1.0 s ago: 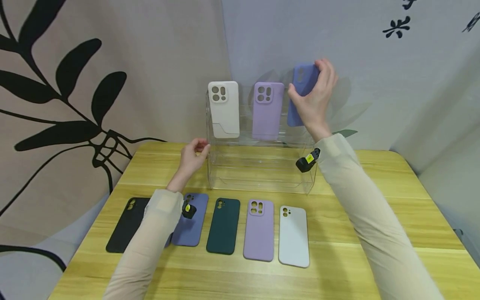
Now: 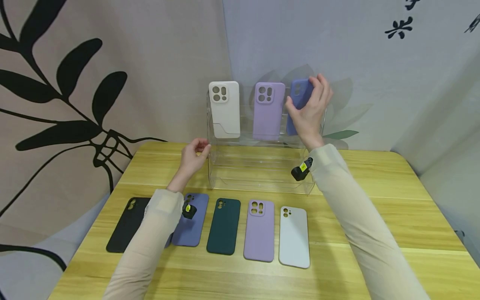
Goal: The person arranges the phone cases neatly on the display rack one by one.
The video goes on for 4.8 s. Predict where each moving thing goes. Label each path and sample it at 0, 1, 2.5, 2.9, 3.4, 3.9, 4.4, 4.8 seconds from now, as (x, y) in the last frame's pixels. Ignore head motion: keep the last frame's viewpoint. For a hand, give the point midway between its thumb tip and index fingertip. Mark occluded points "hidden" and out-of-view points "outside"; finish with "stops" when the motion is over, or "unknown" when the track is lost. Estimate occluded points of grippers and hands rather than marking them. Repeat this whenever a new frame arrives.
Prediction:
right hand: (294, 88) (296, 91) (298, 101) (301, 112) (296, 136) (293, 161) (288, 190) (285, 205)

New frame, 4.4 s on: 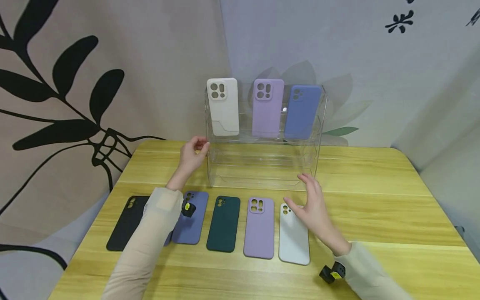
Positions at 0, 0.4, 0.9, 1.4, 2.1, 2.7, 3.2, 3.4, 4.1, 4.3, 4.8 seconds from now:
small white phone case: (294, 234) (294, 234) (294, 234) (294, 234) (298, 236) (300, 239) (303, 232) (302, 225) (291, 201) (284, 193) (269, 177)
right hand: (288, 187) (285, 203) (280, 213) (276, 213) (278, 214) (284, 216) (287, 207) (286, 201) (278, 178) (272, 170) (256, 154)

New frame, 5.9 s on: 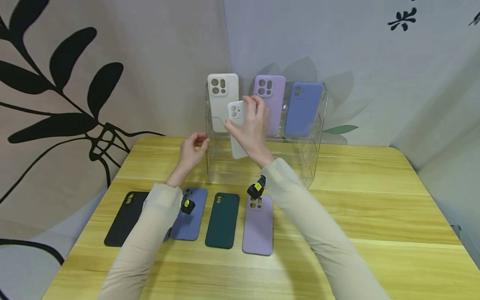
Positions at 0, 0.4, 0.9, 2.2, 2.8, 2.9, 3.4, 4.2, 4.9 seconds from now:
small white phone case: (242, 129) (239, 128) (236, 131) (228, 134) stops
right hand: (231, 109) (229, 108) (226, 114) (218, 117) (220, 119) (224, 118) (246, 124) (288, 134) (319, 136)

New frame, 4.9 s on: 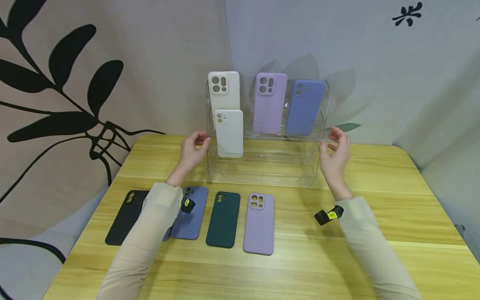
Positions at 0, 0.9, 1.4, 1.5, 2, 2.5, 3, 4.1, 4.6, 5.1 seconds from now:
black phone case: (127, 217) (127, 217) (127, 217) (127, 217) (127, 217) (127, 217) (129, 217) (138, 200) (148, 186) (174, 180)
left hand: (205, 138) (204, 138) (190, 147) (184, 151) (154, 169) (138, 186) (137, 194) (143, 176) (154, 166) (175, 158)

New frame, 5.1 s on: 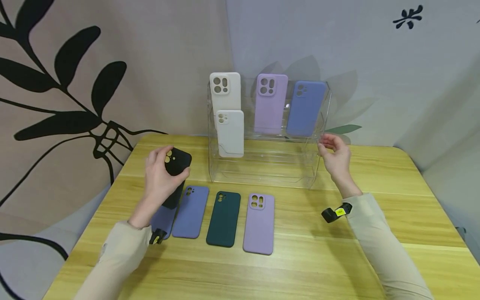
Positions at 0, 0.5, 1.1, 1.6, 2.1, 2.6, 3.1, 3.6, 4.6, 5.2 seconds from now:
black phone case: (174, 178) (203, 168) (244, 144) (267, 131) (268, 130) (266, 134) stops
left hand: (176, 158) (206, 147) (243, 123) (265, 111) (267, 111) (265, 114) (265, 115) (266, 114) (256, 117) (240, 138)

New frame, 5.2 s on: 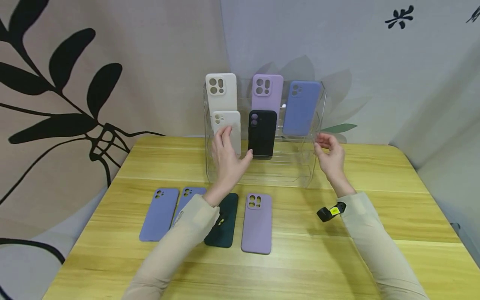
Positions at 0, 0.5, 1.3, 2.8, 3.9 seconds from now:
blue phone case: (159, 214) (159, 214) (159, 214) (160, 214) (183, 199)
left hand: (236, 138) (211, 156) (170, 176) (166, 192) (185, 176)

